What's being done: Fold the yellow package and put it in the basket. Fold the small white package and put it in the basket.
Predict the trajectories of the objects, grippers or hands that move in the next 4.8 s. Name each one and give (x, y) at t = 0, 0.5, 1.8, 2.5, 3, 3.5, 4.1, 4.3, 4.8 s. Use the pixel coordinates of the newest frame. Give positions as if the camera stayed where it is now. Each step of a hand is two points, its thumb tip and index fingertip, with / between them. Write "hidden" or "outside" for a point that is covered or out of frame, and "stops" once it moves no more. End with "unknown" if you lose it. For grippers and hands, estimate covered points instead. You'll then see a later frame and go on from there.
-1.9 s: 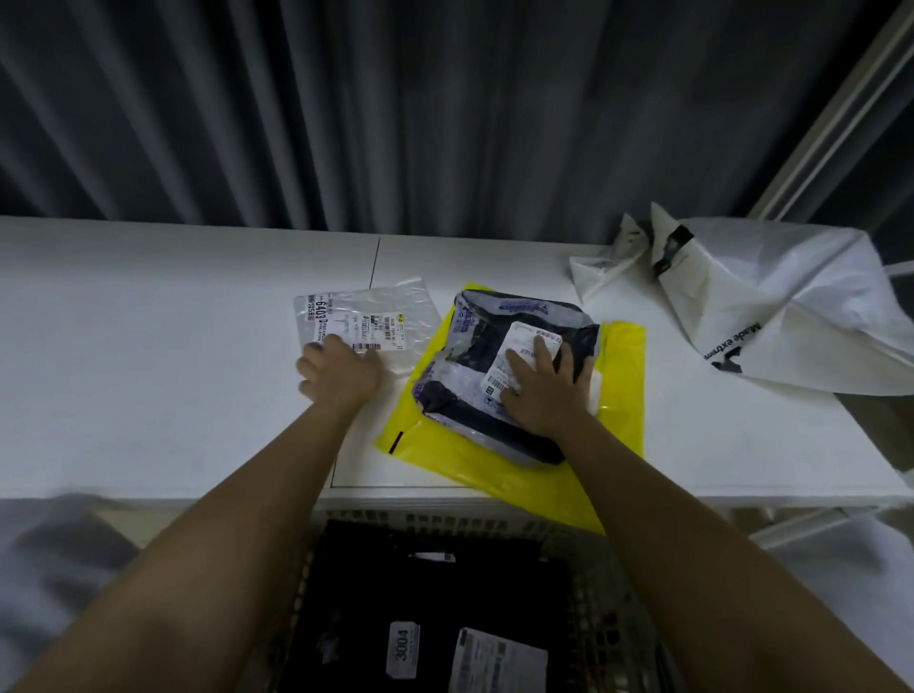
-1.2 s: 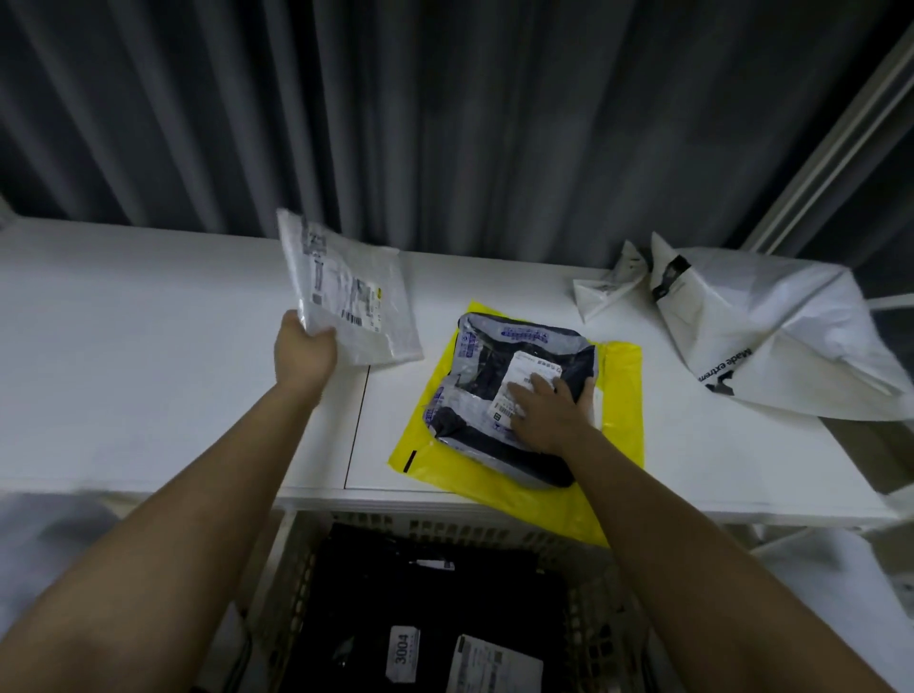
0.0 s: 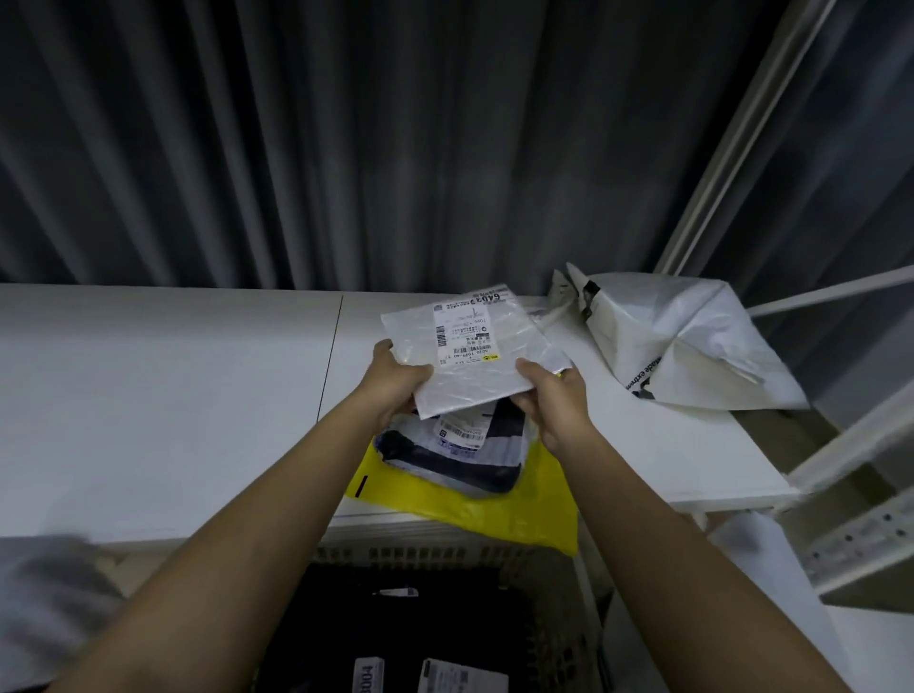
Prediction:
yellow plastic mailer: (471, 464) (471, 464) (358, 413) stops
gray and black plastic package: (457, 436) (457, 436) (347, 397) (337, 401) stops
square silvery-white bubble mailer: (471, 349) (468, 407) (322, 391) stops
small narrow white package: (557, 297) (557, 297) (557, 297) (550, 299) (512, 340) (519, 392) (531, 417) (528, 419) (518, 424)
left hand: (430, 371)/(401, 346) (412, 397)/(414, 362) (424, 357)/(425, 337) (485, 350)/(481, 341) (487, 365)/(492, 341) (487, 418)/(511, 364) (494, 405)/(501, 390) (492, 423)/(508, 390) (516, 430)/(509, 402)
right hand: (520, 362)/(529, 354) (512, 426)/(531, 422) (485, 355)/(487, 335) (511, 334)/(533, 299) (513, 386)/(514, 373) (559, 447)/(542, 437) (559, 443)/(552, 397) (570, 450)/(551, 406) (534, 414)/(531, 390)

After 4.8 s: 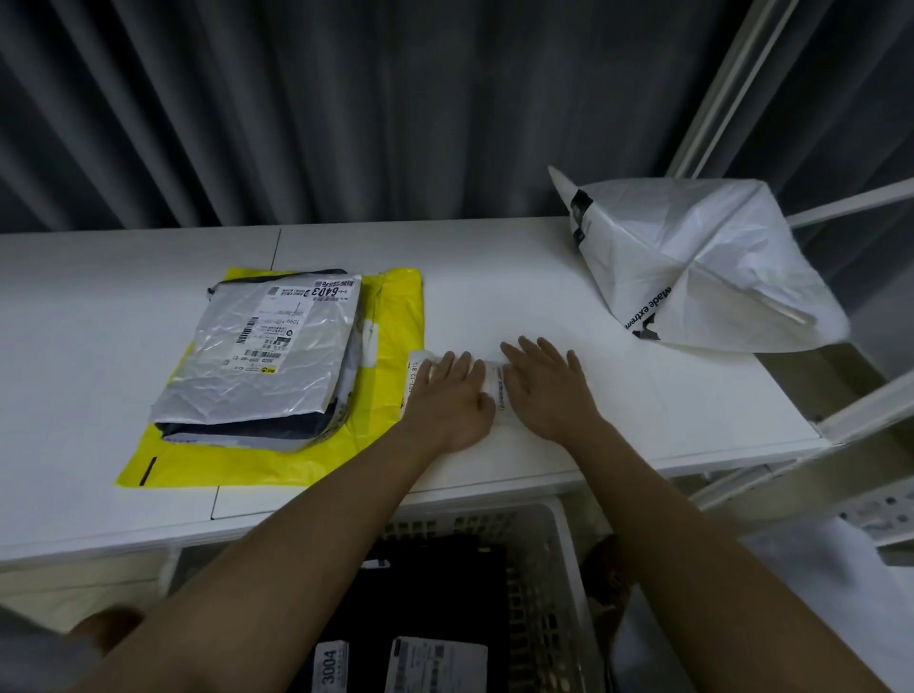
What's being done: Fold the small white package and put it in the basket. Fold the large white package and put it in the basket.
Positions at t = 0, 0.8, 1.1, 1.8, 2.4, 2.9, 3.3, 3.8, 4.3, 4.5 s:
small narrow white package: (483, 386) (482, 394) (482, 396) (493, 400) (292, 306) (304, 346) stops
large white package: (694, 261) (694, 261) (694, 261) (694, 261) (694, 261) (694, 261) (694, 261) (683, 263) (591, 286) (595, 301)
left hand: (485, 390)/(478, 354) (491, 374)/(480, 336) (492, 374)/(479, 339) (479, 380)/(460, 337) (250, 288)/(238, 246) (296, 352)/(282, 317) (482, 309)/(474, 257) (550, 327)/(549, 281) (485, 349)/(497, 307) (480, 351)/(500, 302)
right hand: (506, 370)/(504, 338) (502, 379)/(505, 347) (501, 381)/(505, 348) (509, 388)/(527, 366) (310, 300)/(356, 268) (408, 325)/(409, 303) (633, 254)/(670, 185) (701, 328)/(681, 276) (627, 417)/(584, 362) (577, 442)/(565, 383)

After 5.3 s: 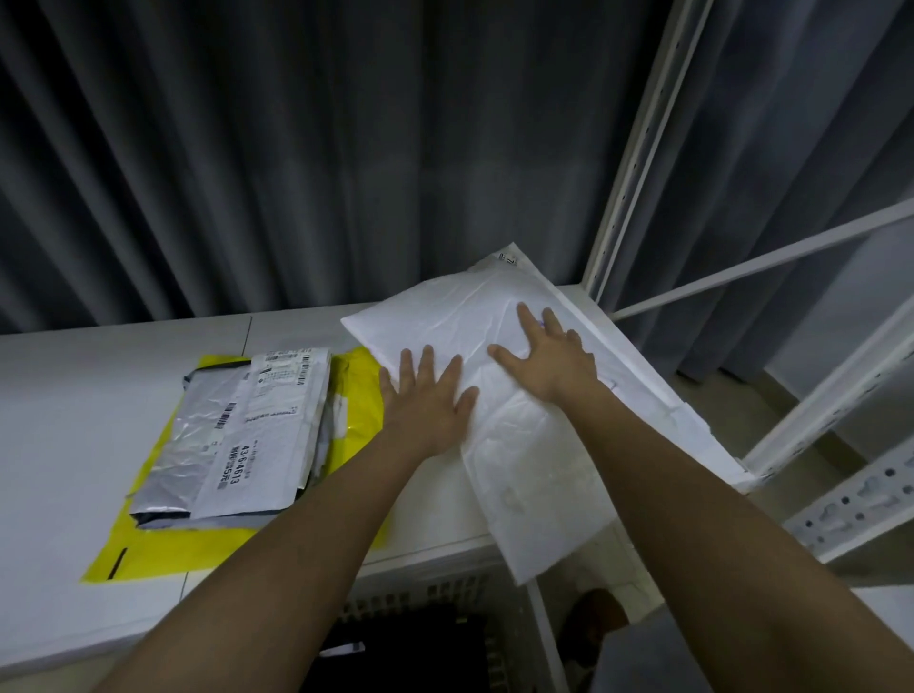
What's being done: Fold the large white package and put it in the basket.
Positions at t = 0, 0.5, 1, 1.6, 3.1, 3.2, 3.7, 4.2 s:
large white package: (536, 400) (519, 409) (520, 413) (522, 412) (406, 390) (390, 387) (399, 389) (399, 406)
left hand: (472, 385)/(456, 351) (473, 391)/(451, 354) (465, 394)/(445, 358) (464, 404)/(444, 365) (246, 473)/(218, 433) (231, 470)/(195, 427) (272, 471)/(291, 447) (256, 481)/(280, 450)
right hand: (492, 342)/(524, 302) (470, 357)/(502, 320) (465, 367)/(496, 327) (464, 382)/(494, 338) (340, 485)/(354, 399) (336, 487)/(340, 402) (434, 509)/(413, 457) (470, 507)/(444, 496)

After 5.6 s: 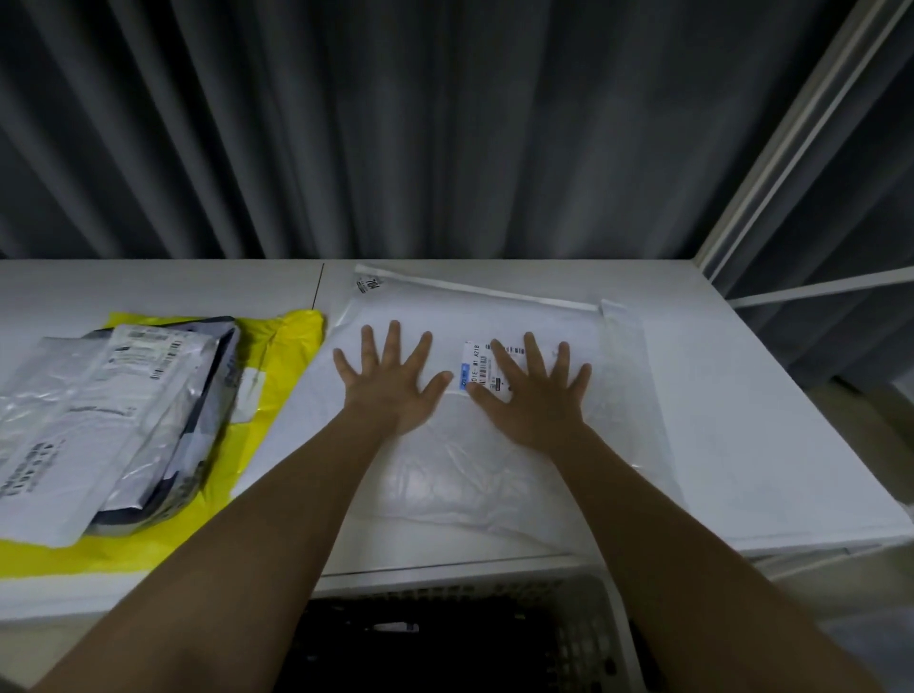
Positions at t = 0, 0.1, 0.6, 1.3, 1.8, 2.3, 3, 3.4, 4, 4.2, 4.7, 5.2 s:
left hand: (448, 370)/(425, 328) (447, 372)/(425, 329) (446, 376)/(424, 332) (447, 381)/(425, 337) (447, 384)/(425, 341) (448, 386)/(426, 344) (449, 392)/(426, 347) (449, 393)/(426, 349) (438, 448)/(433, 405) (435, 469)/(431, 417) (434, 466)/(430, 414) (442, 458)/(433, 418)
right hand: (472, 385)/(499, 336) (470, 386)/(497, 336) (469, 390)/(496, 341) (468, 395)/(495, 347) (468, 398)/(494, 350) (468, 401)/(494, 353) (467, 405)/(494, 359) (466, 406)/(493, 360) (441, 468)/(446, 422) (442, 476)/(451, 427) (519, 512)/(542, 443) (560, 502)/(595, 449)

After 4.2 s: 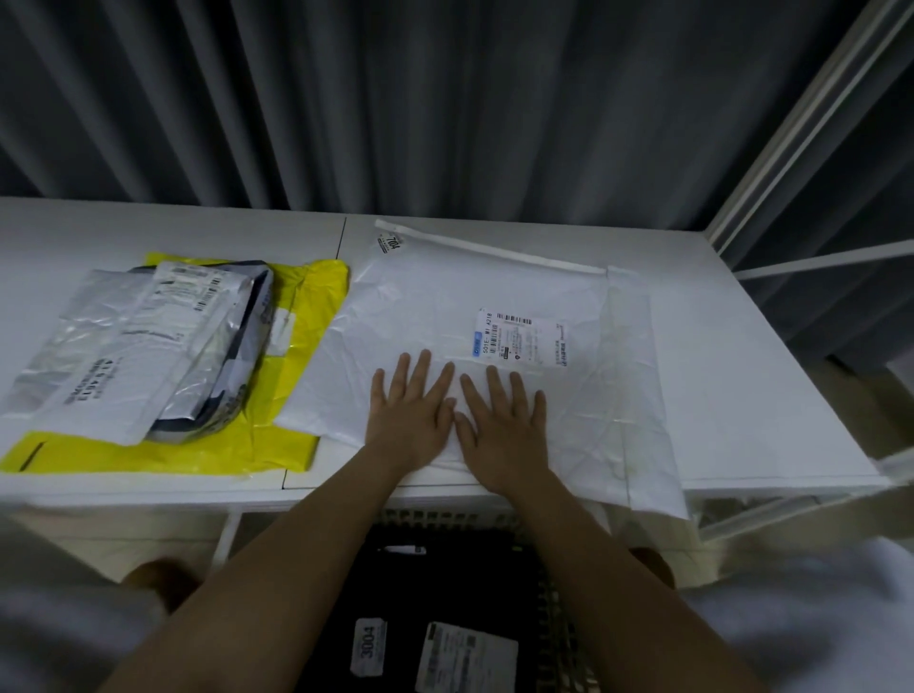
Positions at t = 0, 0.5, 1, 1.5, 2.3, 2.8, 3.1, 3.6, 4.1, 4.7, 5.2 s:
large white package: (490, 361) (484, 360) (488, 362) (520, 376) (521, 379) (520, 382) (519, 380) (517, 381) (512, 381) (518, 379) (515, 371)
left hand: (453, 403)/(449, 361) (451, 401)/(448, 359) (458, 396)/(451, 362) (472, 394)/(455, 356) (452, 317)/(442, 302) (453, 305)/(443, 274) (464, 303)/(445, 272) (467, 304)/(446, 272) (467, 305)/(445, 272) (467, 303)/(445, 272) (503, 370)/(481, 328)
right hand: (458, 411)/(467, 370) (527, 441)/(550, 388) (564, 438)/(597, 397) (514, 401)/(517, 360) (461, 331)/(458, 297) (459, 312)/(464, 281) (493, 316)/(504, 281) (539, 315)/(563, 284) (542, 326)/(565, 292) (550, 346)/(577, 311) (547, 337)/(575, 304)

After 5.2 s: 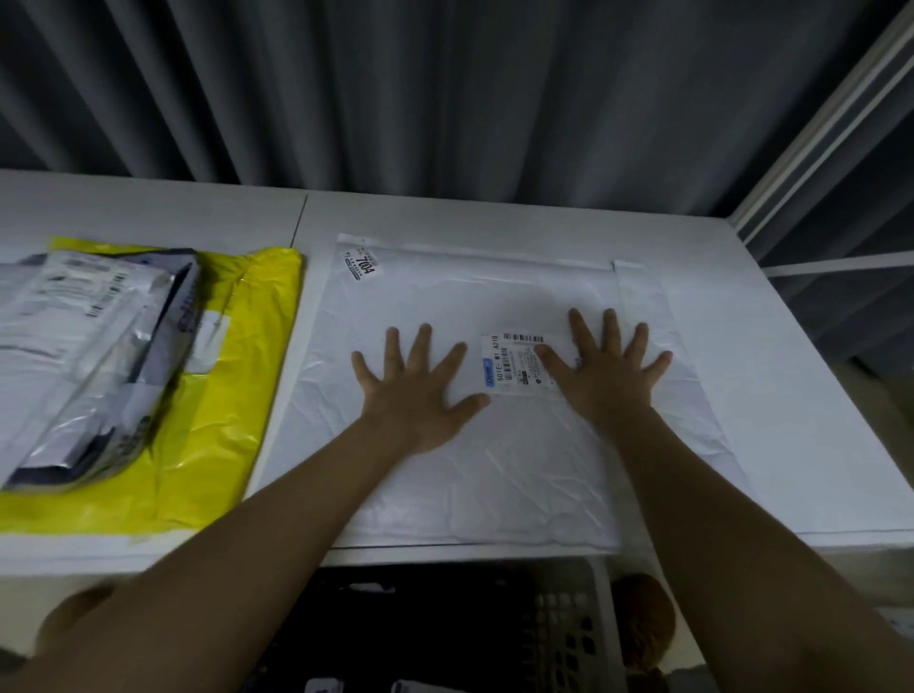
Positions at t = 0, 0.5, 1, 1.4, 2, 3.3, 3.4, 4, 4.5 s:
yellow plastic mailer: (121, 389) (121, 389) (121, 389) (121, 389) (121, 389) (106, 414) (109, 403) (446, 371) (464, 404)
gray and black plastic package: (83, 372) (83, 372) (83, 372) (83, 372) (83, 372) (88, 399) (91, 389) (445, 349) (489, 383)
square silvery-white bubble mailer: (64, 383) (64, 383) (64, 383) (64, 383) (64, 383) (71, 381) (78, 374) (440, 322) (491, 371)
small narrow white package: (43, 350) (43, 350) (43, 350) (43, 350) (43, 350) (79, 395) (83, 385) (448, 354) (490, 394)
large white package: (500, 391) (502, 385) (499, 389) (510, 394) (516, 402) stops
left hand: (485, 393)/(461, 337) (472, 390)/(459, 336) (454, 384)/(446, 347) (409, 418)/(383, 371) (108, 414)/(123, 356) (9, 444)/outside outside (355, 366)/(338, 347) (380, 372)/(300, 351)
right hand: (541, 350)/(577, 308) (481, 372)/(503, 323) (490, 382)/(516, 336) (542, 450)/(585, 401) (284, 435)/(293, 392) (126, 399)/(215, 303) (143, 388)/(225, 294) (542, 339)/(595, 285) (638, 385)/(688, 379)

